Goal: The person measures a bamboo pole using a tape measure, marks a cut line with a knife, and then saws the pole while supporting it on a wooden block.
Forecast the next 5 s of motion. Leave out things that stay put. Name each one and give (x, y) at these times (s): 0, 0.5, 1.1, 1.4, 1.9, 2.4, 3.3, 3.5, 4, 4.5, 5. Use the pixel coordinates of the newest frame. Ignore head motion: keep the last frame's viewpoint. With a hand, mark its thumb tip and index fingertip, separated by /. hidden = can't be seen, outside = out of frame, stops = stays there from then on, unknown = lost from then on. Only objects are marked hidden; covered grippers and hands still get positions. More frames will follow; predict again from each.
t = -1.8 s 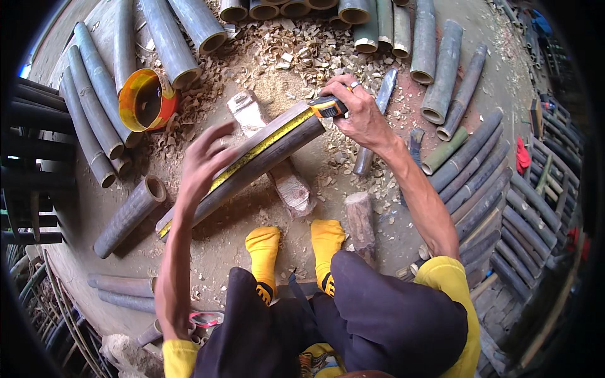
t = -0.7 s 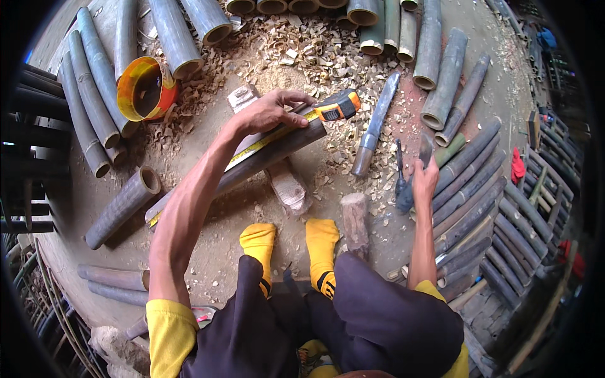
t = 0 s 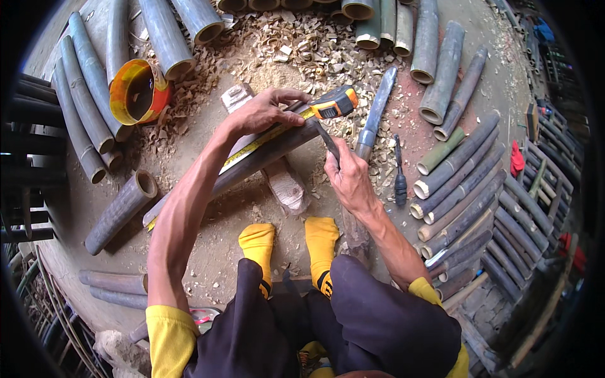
dark bamboo pole: (234, 169) (236, 169) (238, 169) (226, 166) (226, 166) (226, 166) (201, 186) (205, 186) (201, 194) (208, 186) (208, 186)
orange and black tape measure: (334, 103) (335, 103) (329, 98) (298, 89) (319, 184) (375, 264) (398, 271) stops
small knife with black wrapped handle: (330, 145) (329, 144) (410, 133) (403, 128) (406, 146) stops
hand saw with white handle: (454, 246) (454, 246) (454, 246) (454, 246) (454, 246) (454, 246) (441, 239) (444, 241) (459, 252) (471, 210) (349, 154)
left hand: (304, 123)/(310, 104) (305, 123)/(309, 105) (305, 112)/(312, 104) (275, 96)/(276, 95) (293, 185)/(295, 176) (328, 235)/(340, 225) (269, 146)/(256, 115) (275, 144)/(262, 109) (278, 143)/(265, 109) (328, 131)/(312, 112) (374, 198)/(371, 188)
right hand: (330, 156)/(330, 136) (327, 157)/(329, 135) (403, 147)/(416, 125) (399, 137)/(410, 117) (322, 207)/(312, 173) (345, 250)/(357, 236) (431, 254)/(424, 253) (430, 255)/(434, 252) (443, 261)/(452, 261) (455, 286)/(454, 282) (389, 254)/(416, 235)

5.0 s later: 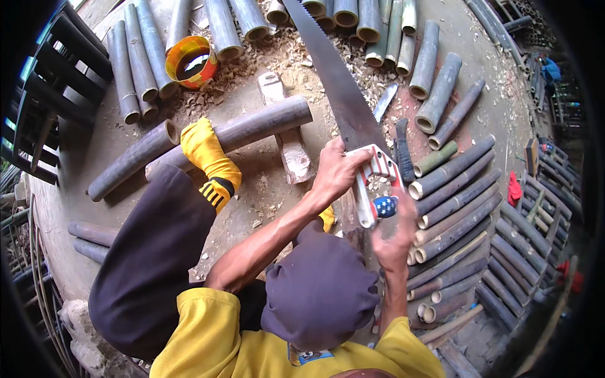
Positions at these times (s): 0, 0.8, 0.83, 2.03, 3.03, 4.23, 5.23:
hand saw with white handle: (352, 118) (327, 149) (326, 150) (329, 157) (320, 134) (320, 120) (327, 160)
left hand: (369, 151)/(367, 149) (303, 105)/(292, 98) (303, 106)/(292, 98) (307, 109)/(295, 99) (303, 129)/(295, 104) (304, 128)/(300, 106) (300, 125)/(295, 105)
right hand: (383, 219)/(407, 189) (344, 217)/(355, 190) (344, 218)/(355, 192) (345, 221)/(352, 202) (336, 206)/(343, 190) (339, 197)/(344, 181) (345, 232)/(353, 217)

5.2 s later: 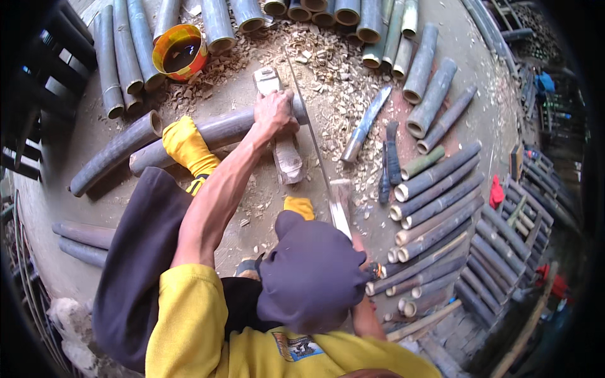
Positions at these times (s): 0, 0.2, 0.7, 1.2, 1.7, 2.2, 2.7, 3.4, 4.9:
hand saw with white handle: (320, 163) (326, 160) (323, 137) (311, 113) (309, 108) (309, 116) (307, 128) (330, 201) (314, 152)
right hand: (335, 234)/(343, 220) (340, 233)/(347, 218) (331, 210)/(338, 195) (327, 197)/(334, 180) (324, 189)/(329, 171) (323, 194)/(330, 176) (321, 204)/(330, 186) (340, 270)/(348, 255) (327, 225)/(338, 207)

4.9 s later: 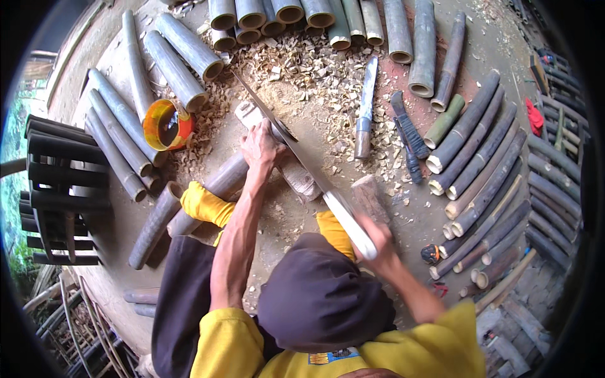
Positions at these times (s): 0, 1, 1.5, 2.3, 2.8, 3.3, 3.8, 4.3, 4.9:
dark bamboo pole: (227, 178) (224, 179) (223, 180) (221, 182) (218, 181) (219, 181) (218, 180) (212, 182) (220, 176)
hand saw with white handle: (310, 168) (296, 150) (291, 145) (334, 200) (333, 202) (330, 194) (327, 190) (317, 183) (282, 138)
right hand: (351, 234)/(355, 212) (334, 220)/(339, 193) (332, 213)/(335, 187) (370, 263)/(374, 245) (370, 265)/(375, 247) (370, 257)/(375, 239) (368, 249)/(371, 232) (362, 243)/(365, 224) (324, 199)/(326, 177)

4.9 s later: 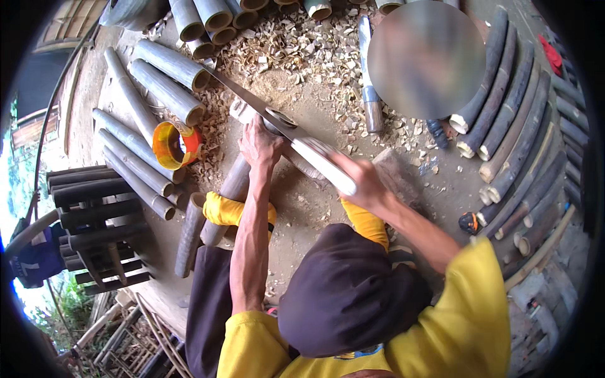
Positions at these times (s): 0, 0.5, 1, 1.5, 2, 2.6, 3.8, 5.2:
hand saw with white handle: (285, 131) (286, 134) (286, 134) (288, 126) (344, 180) (348, 180) (287, 130) (296, 128)
short brown wooden log: (397, 178) (401, 179) (504, 137) (501, 122) stops
right hand: (344, 185)/(342, 161) (394, 203)/(406, 166) (500, 132)/(519, 120) (351, 178)/(338, 151) (395, 225)/(393, 206) (402, 246)/(401, 223) (341, 188)/(335, 163) (353, 189)/(349, 165)

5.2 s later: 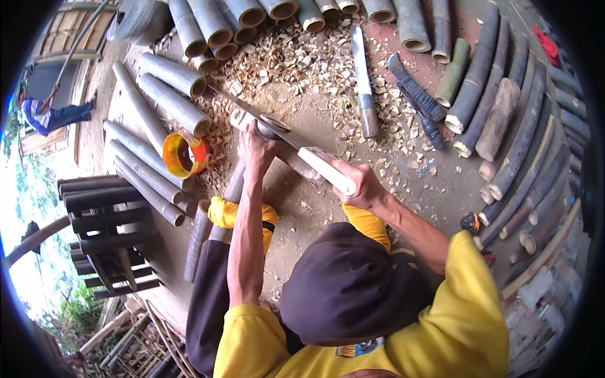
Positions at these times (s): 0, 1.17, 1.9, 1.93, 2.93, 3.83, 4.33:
hand saw with white handle: (288, 138) (330, 177) (289, 141) (289, 144) (276, 135) (525, 159) (504, 151)
left hand: (282, 143)/(257, 121) (269, 148)/(252, 130) (277, 144)/(264, 126) (276, 145)/(263, 127) (278, 147)/(264, 129) (203, 242)/(199, 218) (277, 219)/(271, 206)
right hand: (345, 194)/(340, 171) (392, 237)/(386, 218) (348, 191)/(343, 172) (345, 192)/(340, 172) (335, 180)/(327, 154) (481, 168)/(488, 145) (294, 111)/(279, 109)

